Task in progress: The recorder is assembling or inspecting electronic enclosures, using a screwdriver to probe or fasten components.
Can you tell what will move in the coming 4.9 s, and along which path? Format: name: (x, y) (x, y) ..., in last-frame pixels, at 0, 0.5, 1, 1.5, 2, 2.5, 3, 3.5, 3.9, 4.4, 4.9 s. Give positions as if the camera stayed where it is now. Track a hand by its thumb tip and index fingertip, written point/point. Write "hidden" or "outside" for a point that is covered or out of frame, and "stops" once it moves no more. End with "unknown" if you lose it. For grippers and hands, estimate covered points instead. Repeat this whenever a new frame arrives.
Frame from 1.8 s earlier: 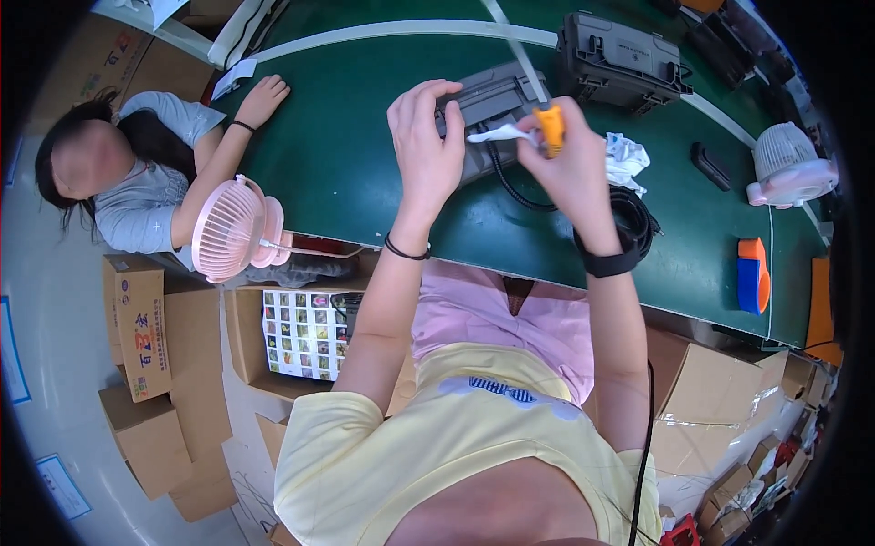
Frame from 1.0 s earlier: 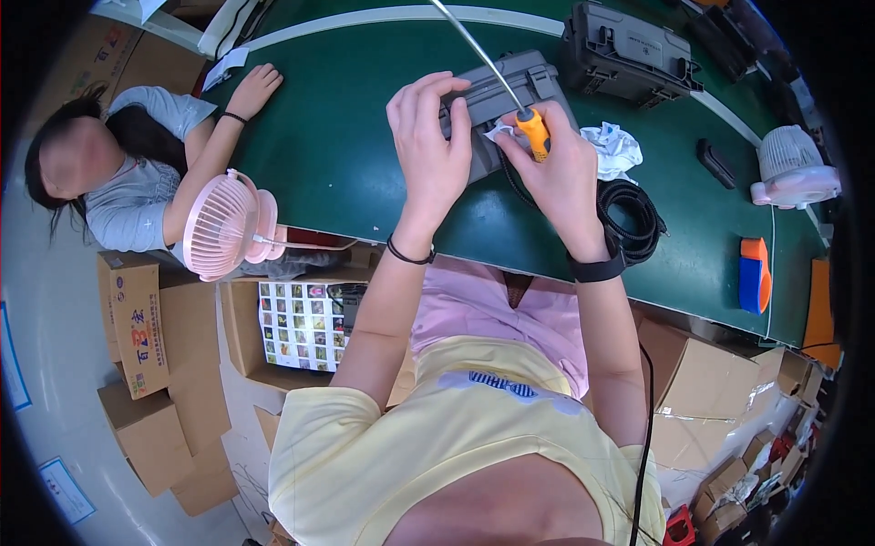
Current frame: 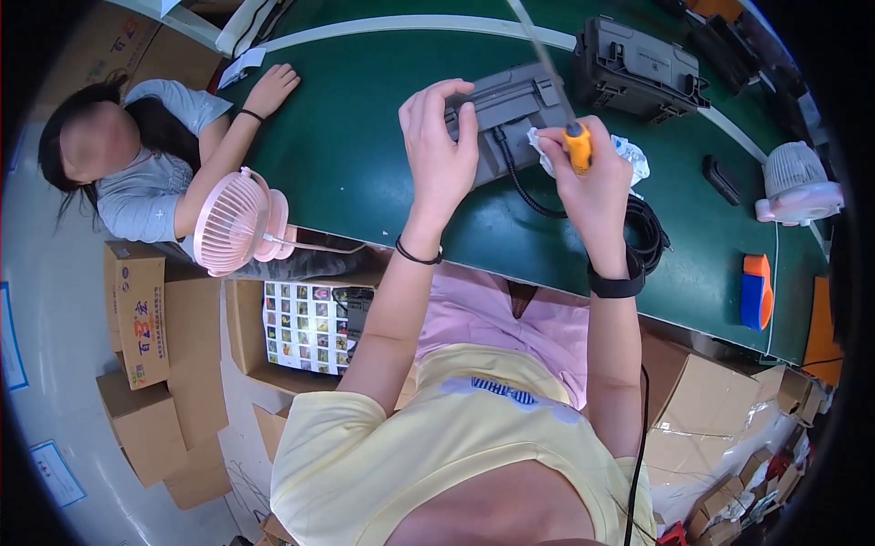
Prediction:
orange-handled screwdriver: (570, 120) (528, 114) (576, 119) (522, 122) (563, 114) (769, 230) (613, 217) (571, 219) (568, 218) (563, 217) (551, 218)
white cloth: (622, 158) (622, 162) (630, 159) (621, 163) (635, 165) (674, 179) stops
left hand: (470, 108)/(466, 89) (473, 111)/(471, 94) (471, 106)/(470, 91) (472, 110)/(469, 95) (467, 101)/(466, 86) (464, 95)/(464, 83) stops
right hand: (539, 141)/(559, 132) (529, 139)/(544, 123) (551, 135)/(576, 129) (528, 142)/(546, 126) (560, 122)/(581, 114) (755, 213)/(767, 222) (607, 247)/(624, 213) (578, 250)/(583, 221) (575, 247)/(579, 221) (569, 244)/(577, 213) (554, 249)/(545, 222)

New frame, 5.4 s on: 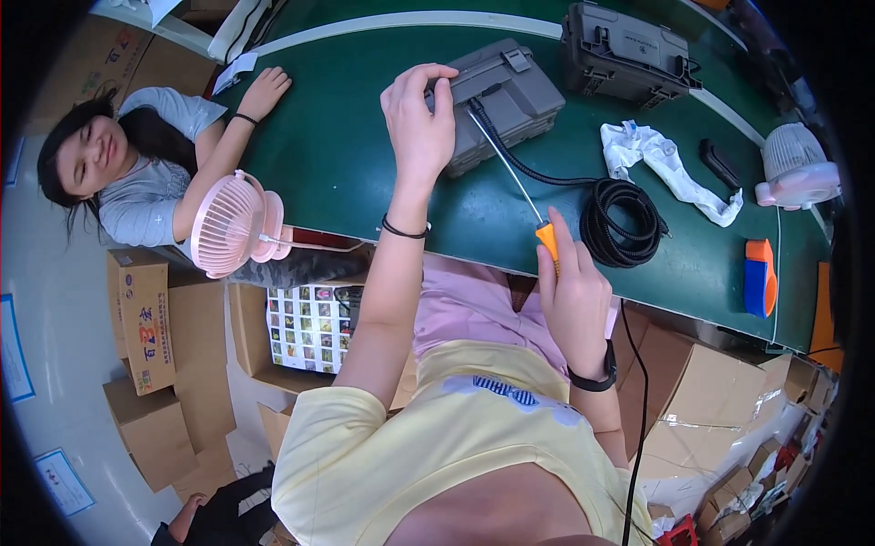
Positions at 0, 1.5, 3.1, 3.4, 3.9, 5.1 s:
orange-handled screwdriver: (540, 220) (657, 225) (605, 113) (551, 82) (634, 163) (653, 227)
gray plastic case: (495, 105) (502, 128) (484, 175) (463, 178) (344, 99) (285, 87)
coiled black cable: (621, 222) (621, 222) (502, 129) (483, 128) (452, 76) (465, 84)
left hand: (445, 82)/(450, 76) (473, 134)/(473, 122) (514, 218)/(421, 181) (487, 230)/(388, 193) (374, 142)/(282, 136) outside
right hand: (543, 250)/(554, 209) (617, 243)/(650, 224) (523, 156)/(565, 141) (531, 122)/(543, 101) (608, 178)/(613, 173) (631, 236)/(638, 232)

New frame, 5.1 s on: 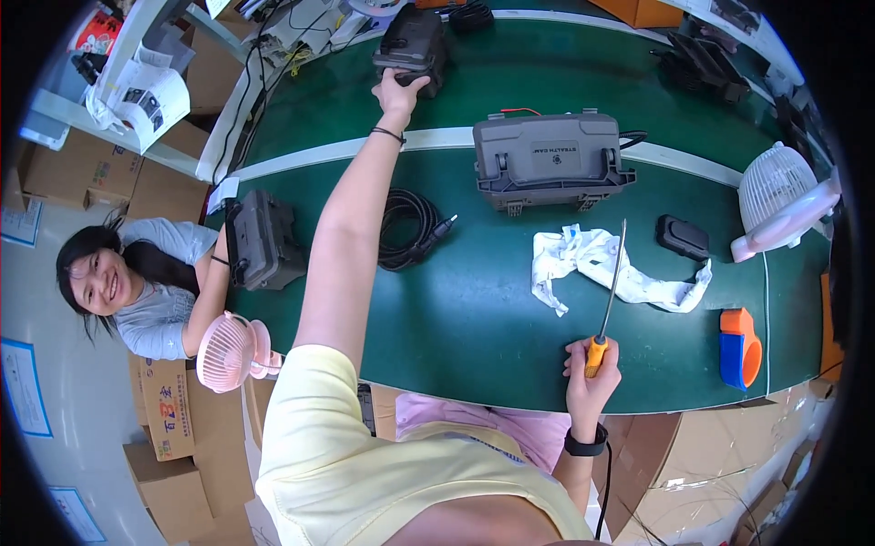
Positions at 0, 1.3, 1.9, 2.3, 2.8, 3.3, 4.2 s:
orange-handled screwdriver: (603, 330) (595, 330) (614, 344) (589, 302) (574, 312) stops
gray plastic case: (413, 48) (468, 371) (486, 369) (447, 353) (466, 350) (463, 343) (459, 348)
coiled black cable: hidden hidden hidden (450, 331) (458, 347) (337, 312) (328, 345)
left hand: (425, 80)/(400, 74) (485, 436)/(469, 406) (464, 367)/(458, 331) (432, 252)/(402, 212) (451, 341)/(443, 318) (375, 335)/(365, 323) (337, 339)/(360, 300)
right hand: (578, 345)/(586, 339) (567, 348)/(572, 330) (587, 360)/(590, 338) (543, 322)/(565, 298) (538, 342)/(553, 325) (542, 343)/(553, 324) (533, 341)/(552, 323)

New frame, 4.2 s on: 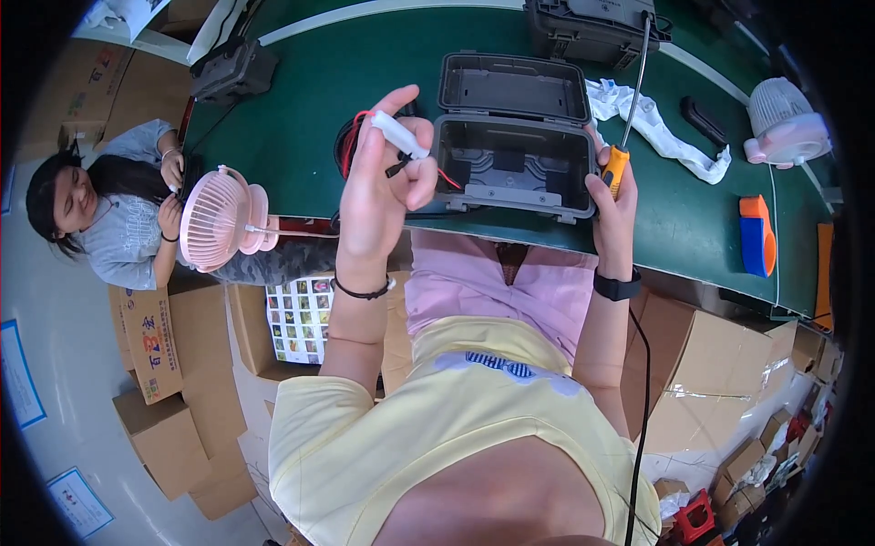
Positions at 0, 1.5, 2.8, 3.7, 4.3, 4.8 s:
orange-handled screwdriver: (623, 143) (669, 133) (631, 54) (608, 76) (611, 82) (611, 85)
gray plastic case: (514, 164) (523, 179) (492, 151) (483, 136) stops
left hand: (384, 128)/(410, 94) (497, 231)/(497, 171) (455, 209)/(418, 216) (440, 193)/(423, 184) (447, 190)/(413, 171) (425, 171)/(407, 158)
right hand: (585, 171)/(598, 161) (629, 157)/(634, 135) (574, 73)/(599, 78) (554, 104)/(581, 103) (557, 104)/(581, 106) (558, 109)/(584, 112)

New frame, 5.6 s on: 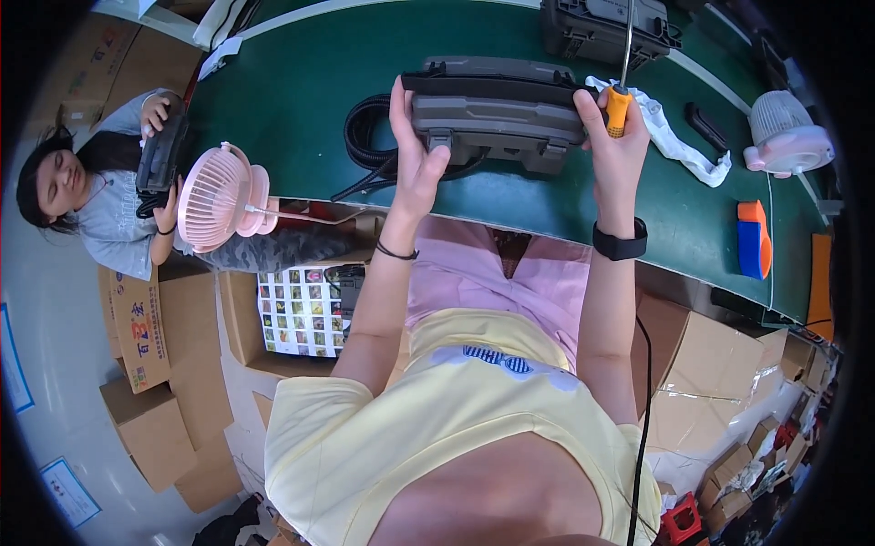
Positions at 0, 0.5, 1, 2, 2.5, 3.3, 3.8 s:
orange-handled screwdriver: (622, 82) (638, 77) (626, 136) (600, 77) (603, 78) (590, 74) (605, 127)
gray plastic case: (495, 117) (505, 128) (509, 121) (501, 107) (498, 112) (492, 111) (505, 96)
left hand: (452, 150)/(388, 81) (454, 154)/(405, 88) (464, 136)/(416, 90) (449, 112)/(412, 75) (446, 121)/(412, 87) (464, 111)/(415, 55) (453, 55)/(452, 52)
right hand: (578, 93)/(595, 106) (588, 89)/(608, 95) (558, 155)/(599, 144) (557, 97)/(591, 88) (566, 99)/(587, 104) (555, 97)/(569, 92) (600, 150)/(616, 127)

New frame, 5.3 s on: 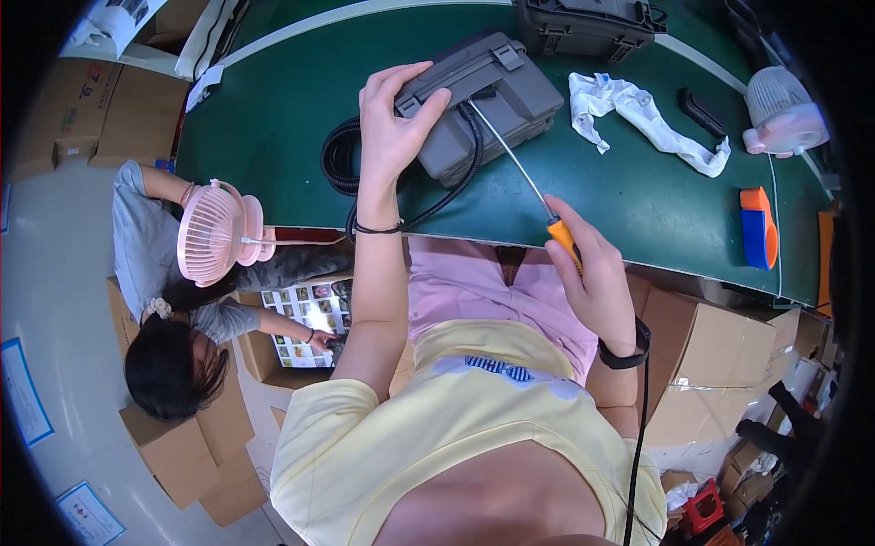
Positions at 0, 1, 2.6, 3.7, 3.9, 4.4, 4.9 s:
orange-handled screwdriver: (550, 213) (541, 224) (534, 230) (643, 166) (647, 165) (649, 169) (651, 173)
gray plastic case: (481, 108) (482, 107) (481, 104) (421, 76) (339, 46) (324, 40) (324, 40)
coiled black cable: (349, 156) (349, 156) (349, 156) (319, 149) (290, 133) (293, 126) (293, 126)
gray plastic case: (587, 23) (587, 23) (587, 23) (587, 23) (587, 23) (587, 23) (554, 17)
left hand: (446, 98)/(430, 69) (444, 94)/(428, 68) (446, 94)/(426, 67) (378, 60)/(366, 49) (300, 39)/(290, 39) (502, 51)/outside (523, 70)/outside
right hand: (553, 242)/(555, 199) (558, 266)/(550, 225) (546, 257)/(534, 235) (630, 179)/(641, 158) (633, 180)/(644, 159) unknown

